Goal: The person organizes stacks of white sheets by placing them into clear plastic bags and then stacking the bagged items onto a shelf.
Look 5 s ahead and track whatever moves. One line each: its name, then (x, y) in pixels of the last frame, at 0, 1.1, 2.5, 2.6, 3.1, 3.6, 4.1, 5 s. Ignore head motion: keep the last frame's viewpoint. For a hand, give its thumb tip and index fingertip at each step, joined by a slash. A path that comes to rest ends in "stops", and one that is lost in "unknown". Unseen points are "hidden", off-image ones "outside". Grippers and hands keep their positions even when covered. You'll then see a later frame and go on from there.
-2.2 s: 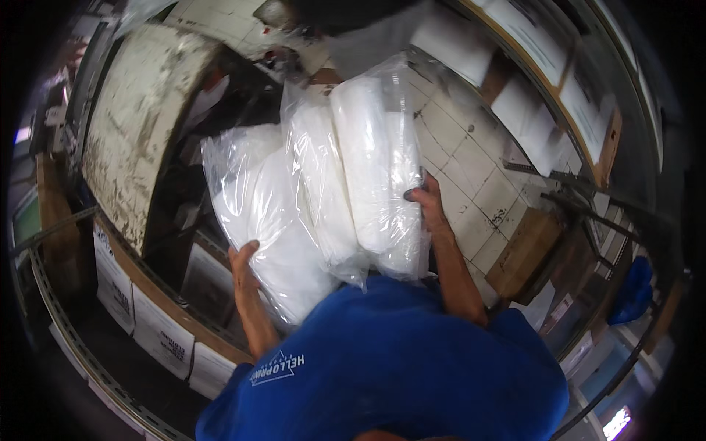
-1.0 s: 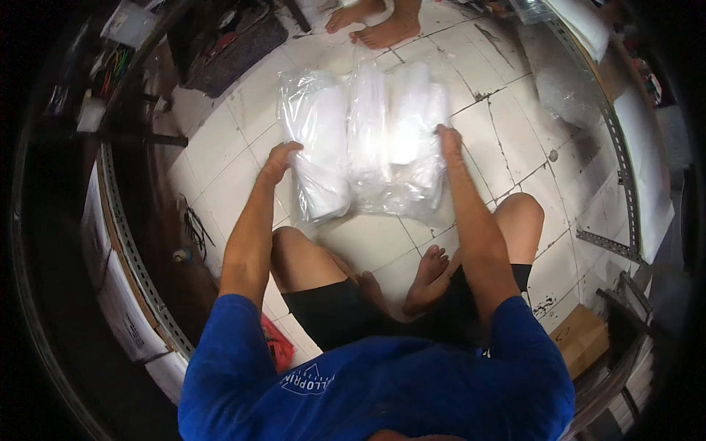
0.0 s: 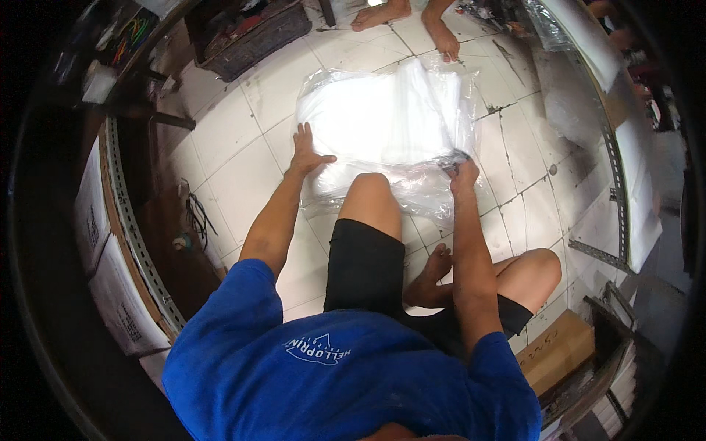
stack of blank white sheets: (353, 121) (350, 136) (366, 146) (368, 142) (370, 146) (369, 142) (386, 152) (352, 170)
clear plastic bag: (353, 138) (358, 143) (373, 155) (372, 149) (375, 151) (374, 148) (390, 160) (361, 186)
plastic-wrapped packs of white sheets: (430, 127) (397, 131) (414, 127) stops
left hand: (335, 160)/(305, 124) (281, 205)/(265, 202) (306, 189)/(307, 191) (309, 192)/(312, 194) (314, 202)/(313, 205) (316, 204)/(315, 197) (335, 205)/(334, 205) (371, 218)/(375, 223)
right hand: (458, 159)/(458, 147) (438, 159)/(431, 155) (627, 188)/(631, 197) (629, 189)/(631, 192) (633, 152)/(638, 144) unknown

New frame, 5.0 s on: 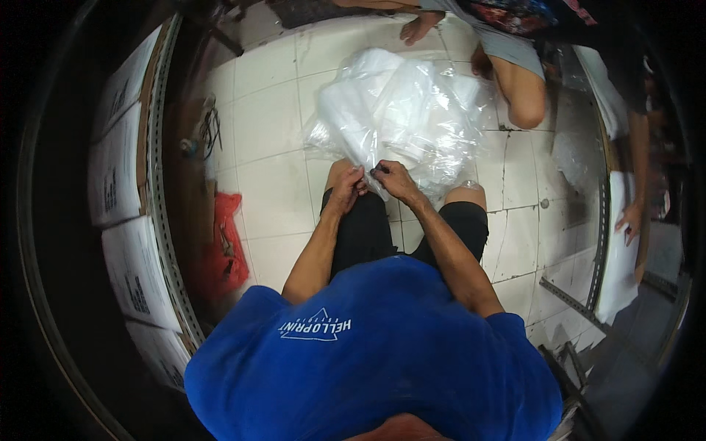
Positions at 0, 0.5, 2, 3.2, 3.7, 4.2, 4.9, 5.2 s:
stack of blank white sheets: (359, 116) (349, 118) (333, 130) (312, 141) (328, 147) (331, 147) (331, 149) (333, 143)
clear plastic bag: (362, 132) (354, 134) (318, 167) (317, 160) (341, 157) (347, 166) (347, 171) (332, 151)
left hand: (361, 167)/(363, 173) (355, 162)/(362, 168) (326, 257)/(326, 270) (352, 138)/(360, 153) (409, 152)/(410, 139) (389, 182)/(377, 172) (376, 172)/(372, 178) (269, 126)/(277, 131)
right hand: (374, 173)/(377, 174) (376, 164)/(377, 171) (359, 151)/(370, 145) (394, 143)/(388, 146) (397, 155)/(379, 161) (388, 165)/(387, 171) (378, 162)/(378, 172) (401, 175)/(400, 180)

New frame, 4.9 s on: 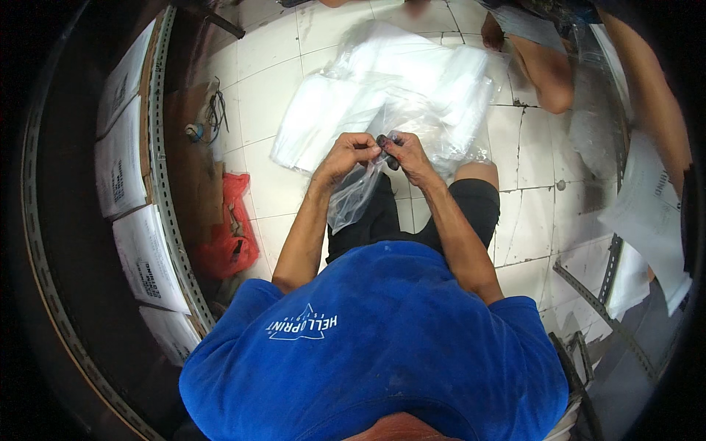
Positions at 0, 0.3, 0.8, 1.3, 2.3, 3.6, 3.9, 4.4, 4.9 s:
stack of blank white sheets: (329, 127) (331, 121) (315, 119) (322, 119) (361, 116) (447, 108) (441, 109) (442, 111) (431, 106)
clear plastic bag: (347, 149) (334, 129) (349, 147) (345, 147) (322, 136) (303, 102) stops
left hand: (379, 149)/(375, 155) (266, 107)/(274, 111) (333, 123)/(334, 130) (336, 157)/(331, 160) (206, 115)/(214, 114) (420, 139)/(428, 122) (396, 123)/(389, 99) (410, 131)/(412, 107) (395, 122)/(402, 105)
right hand: (381, 139)/(381, 149) (407, 151)/(406, 156) (352, 142)/(362, 149) (341, 119)/(354, 119) (405, 104)/(402, 100) (481, 104)/(481, 97) (492, 117)/(491, 114) (490, 119)/(509, 116) (484, 120)/(513, 115)

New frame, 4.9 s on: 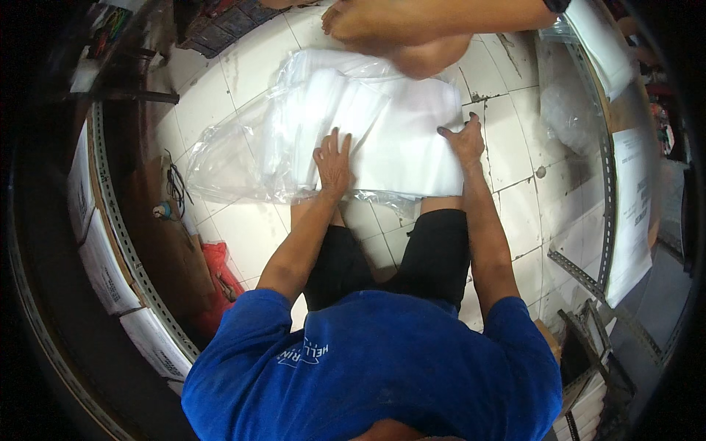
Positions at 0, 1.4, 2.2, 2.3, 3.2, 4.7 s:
left hand: (347, 160)/(349, 140) (323, 153)/(309, 133) (325, 152)/(317, 129) (327, 152)/(322, 130) (335, 148)/(335, 126) (312, 133)/(307, 128)
right hand: (443, 131)/(474, 116) (441, 151)/(465, 133) (440, 151)/(460, 133) (440, 151)/(460, 133) (439, 149)/(458, 131) (349, 126)/(357, 121)

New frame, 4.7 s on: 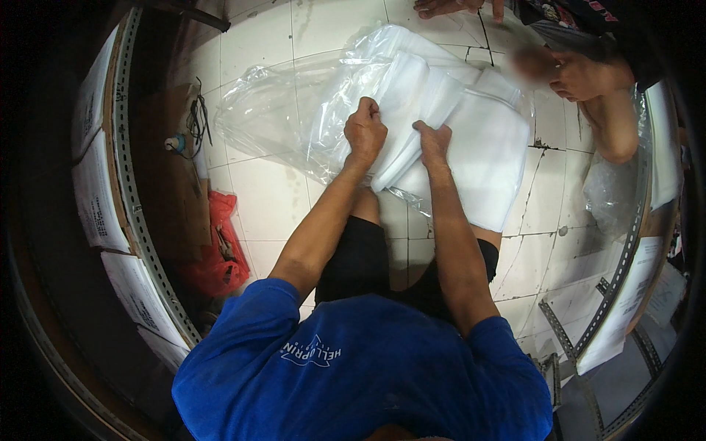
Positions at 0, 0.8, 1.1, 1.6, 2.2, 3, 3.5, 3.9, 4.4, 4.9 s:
stack of blank white sheets: (447, 138) (456, 141) (470, 132) (445, 172) (466, 233) (489, 299) (502, 331) (503, 367) (501, 372) (501, 366)
left hand: (377, 116)/(373, 109) (408, 142)/(398, 123) (467, 158)/(456, 122) (510, 399)/(508, 307) (369, 238)/(365, 194) (440, 236)/(449, 221) (487, 246)/(500, 236) (623, 233)/(633, 212) (538, 269)/(546, 254) (550, 312)/(561, 304)
right hand: (416, 123)/(422, 120) (433, 159)/(455, 144) (493, 180)/(505, 179) (418, 187)/(395, 180) (516, 247)/(517, 228) (507, 350)/(516, 336) (507, 382)/(523, 363) (498, 389)/(515, 375) (500, 388)/(512, 378) (497, 384)/(509, 372)

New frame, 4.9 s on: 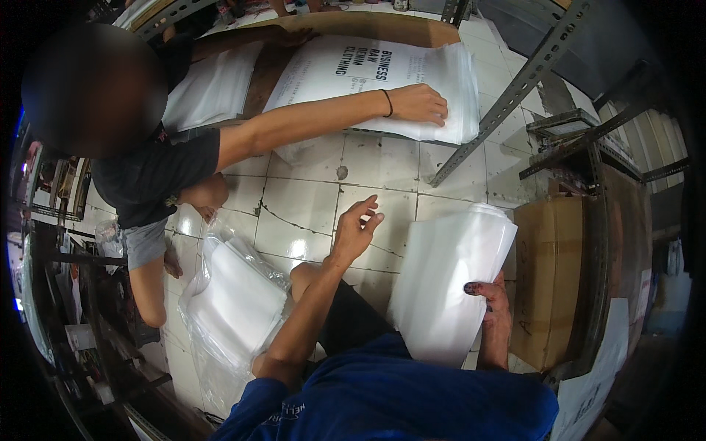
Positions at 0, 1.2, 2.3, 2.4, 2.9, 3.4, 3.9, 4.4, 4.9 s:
stack of blank white sheets: (450, 281) (449, 275) (402, 278) (400, 280) (377, 249) (359, 263) (357, 286) (345, 254) (345, 277)
left hand: (381, 216)/(377, 196) (364, 268)/(361, 258) (313, 286)/(319, 287) (310, 287)/(320, 289) (288, 307)/(353, 300) (272, 278)/(279, 266) (275, 304)/(286, 291) (280, 296)/(283, 289) (274, 320)/(282, 307)
right hand: (474, 289)/(476, 258) (472, 274)/(471, 240) (435, 259)/(429, 229) (436, 264)/(429, 233) (443, 211)/(427, 171) (460, 255)/(466, 202) (408, 257)/(407, 236) (419, 234)/(421, 219) (417, 247)/(420, 236)

